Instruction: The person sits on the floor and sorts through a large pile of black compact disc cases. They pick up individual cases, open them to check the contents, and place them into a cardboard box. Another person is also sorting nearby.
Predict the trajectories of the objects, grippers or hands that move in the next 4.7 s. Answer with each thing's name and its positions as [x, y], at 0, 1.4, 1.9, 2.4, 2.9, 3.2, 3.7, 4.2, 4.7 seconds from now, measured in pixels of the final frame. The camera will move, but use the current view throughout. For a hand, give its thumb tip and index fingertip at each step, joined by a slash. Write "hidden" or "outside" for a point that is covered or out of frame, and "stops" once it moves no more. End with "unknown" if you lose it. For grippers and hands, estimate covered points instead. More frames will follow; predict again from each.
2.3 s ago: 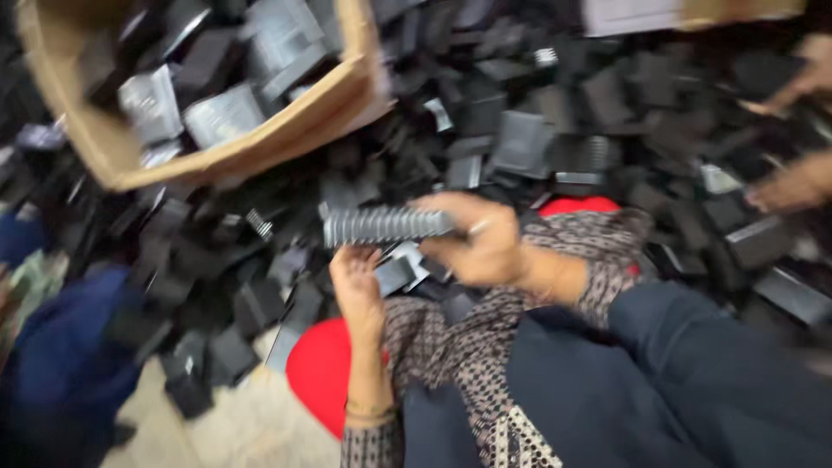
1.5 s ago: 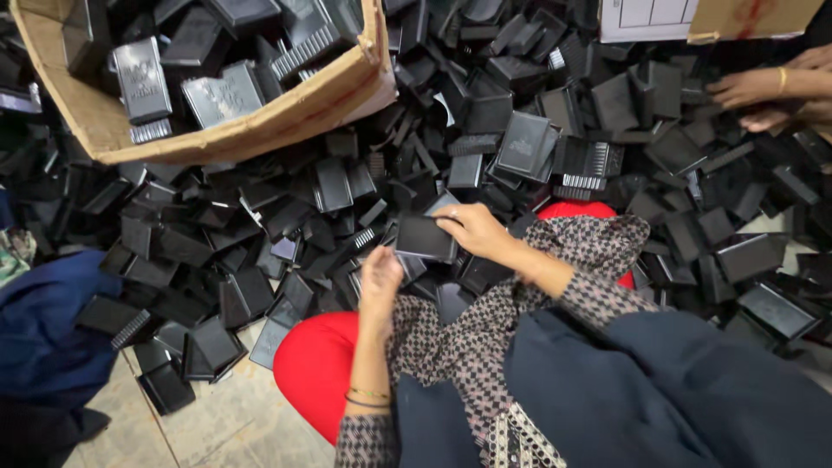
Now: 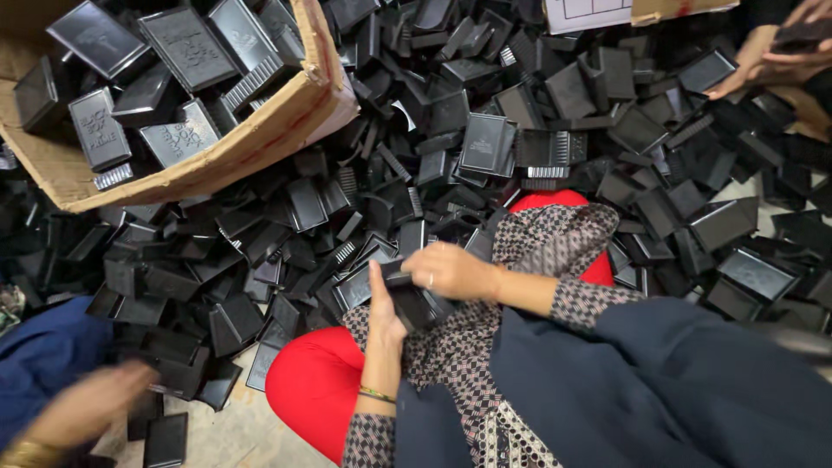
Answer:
black plastic case: hidden hidden [409, 254] [378, 298] [389, 260] [388, 246] [375, 267] hidden hidden
left hand: [378, 263]/[402, 263] [307, 265]/[305, 245] [372, 266]/[374, 254] [362, 282]/[352, 276] [362, 238]/[380, 230] [332, 248]/[363, 221] [324, 260]/[366, 254] [298, 254]/[323, 222] [370, 252]/[385, 245]

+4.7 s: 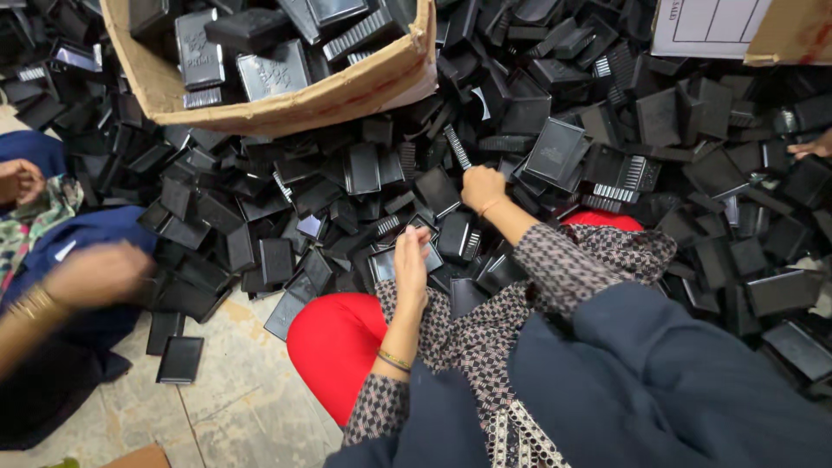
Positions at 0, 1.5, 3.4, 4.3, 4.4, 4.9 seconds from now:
black embossed plastic case: hidden [437, 237] outside stops
black plastic case: hidden hidden hidden [395, 243] [418, 253] [451, 216]
left hand: [402, 235]/[418, 232] [379, 213]/[411, 191] [342, 205]/[337, 187] [369, 219]/[373, 212] [385, 219]/[391, 217] [454, 217]/[451, 203]
right hand: [467, 181]/[470, 177] [445, 267]/[443, 227] [364, 9]/outside [462, 112]/[494, 93] [470, 109]/[499, 83] [469, 241]/[467, 212]

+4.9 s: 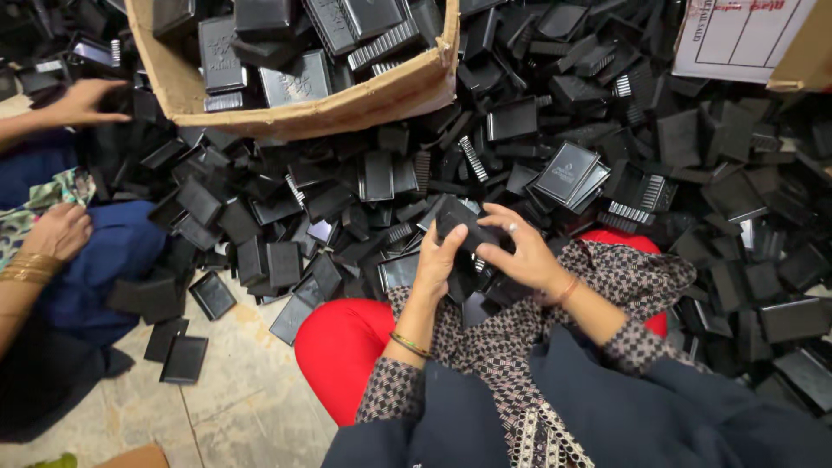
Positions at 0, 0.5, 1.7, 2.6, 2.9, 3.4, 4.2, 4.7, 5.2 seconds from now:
black plastic case: [462, 226] [456, 243] [425, 238] [476, 317] [462, 298] [468, 290] [413, 289] [436, 290] [431, 273]
left hand: [464, 228]/[461, 213] [455, 250]/[453, 230] [416, 258]/[408, 242] [467, 318]/[462, 314] [452, 310]/[443, 298] [456, 290]/[450, 283] [385, 251]/[395, 250] [414, 244]/[429, 250] [396, 225]/[419, 232]
right hand: [479, 253]/[479, 224] [476, 255]/[464, 229] [459, 245]/[442, 224] [492, 292]/[484, 299] [486, 281]/[470, 275] [496, 277]/[483, 268] [469, 175]/[485, 158] [414, 132]/[433, 100] [408, 140]/[435, 99]

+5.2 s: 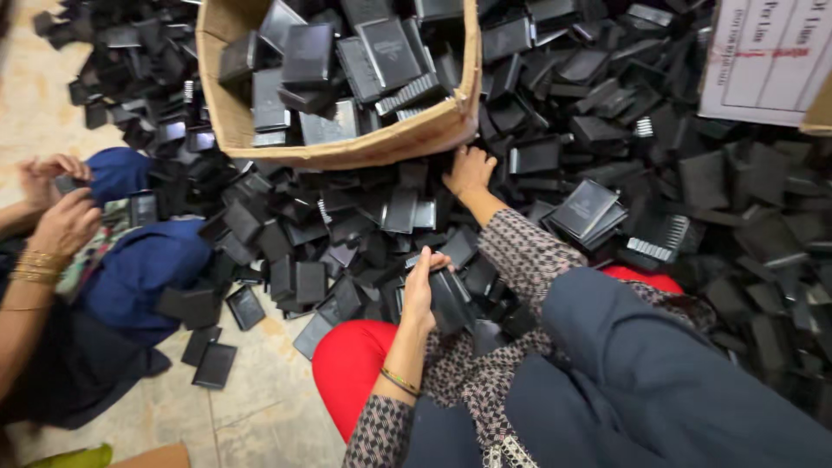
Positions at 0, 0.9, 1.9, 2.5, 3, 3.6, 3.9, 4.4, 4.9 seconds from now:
black plastic case: [449, 300] [452, 270] hidden hidden hidden hidden hidden hidden hidden
black plastic case: hidden hidden hidden [454, 279] [413, 291] [483, 257] [465, 268] [461, 270] [432, 224]
left hand: [417, 252]/[439, 260] [391, 254]/[425, 230] [371, 241]/[366, 222] [429, 255]/[456, 260] [400, 269]/[396, 259] [475, 240]/[481, 239] [418, 242]/[454, 232] [409, 238]/[447, 244] [314, 224]/[337, 195]
right hand: [434, 173]/[461, 136] [466, 301]/[469, 268] [457, 90]/[471, 92] [477, 288]/[473, 269] [520, 189]/[515, 179] [487, 283]/[501, 239] [472, 281]/[471, 248] [474, 297]/[477, 266] [434, 145]/[440, 130]

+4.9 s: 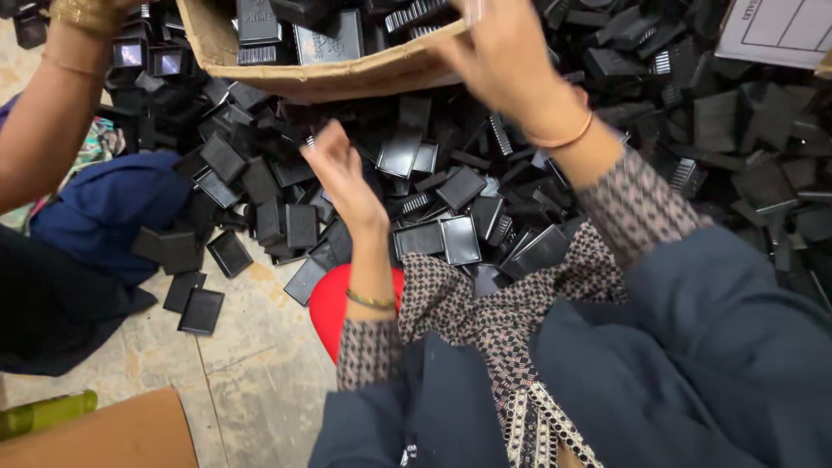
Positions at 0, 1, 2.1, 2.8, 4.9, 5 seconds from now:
open brown cardboard box: [325, 45] [325, 45] [325, 45] outside hidden hidden
black plastic case: [438, 163] [361, 12] [361, 12] [361, 12] hidden hidden
black plastic case: hidden [393, 241] [420, 216] outside hidden hidden
left hand: [308, 161]/[331, 131] [375, 206]/[380, 203] [424, 204]/[404, 175] [378, 98]/[342, 58] [500, 12]/[491, 21] [519, 20]/[507, 24]
right hand: [446, 71]/[453, 54] [457, 233]/[472, 219] [444, 238]/[435, 202] [487, 35]/[482, 60] unknown

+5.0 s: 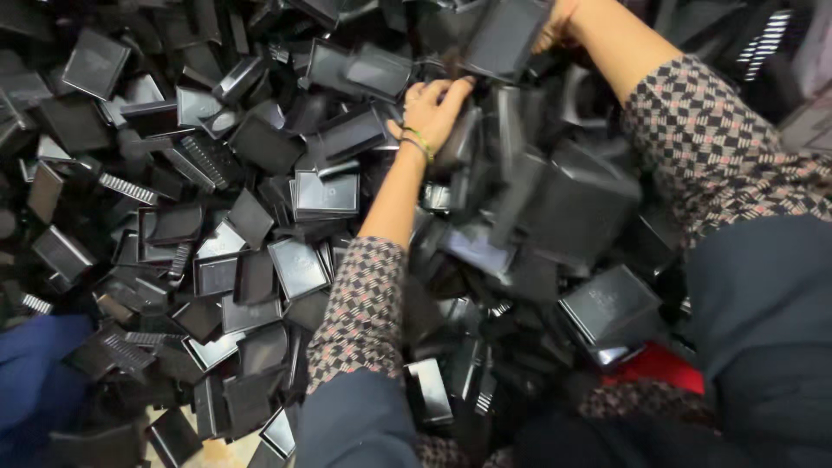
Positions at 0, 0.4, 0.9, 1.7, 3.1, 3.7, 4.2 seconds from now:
left hand: [464, 87]/[451, 85] [503, 180]/[495, 170] [470, 341]/[454, 312] [482, 382]/[447, 344] [618, 441]/[639, 403] outside [546, 465]/outside
right hand: [519, 51]/[512, 26] [562, 141]/[536, 121] [647, 348]/[677, 302] [524, 342]/[538, 300] [670, 464]/[684, 443] outside outside

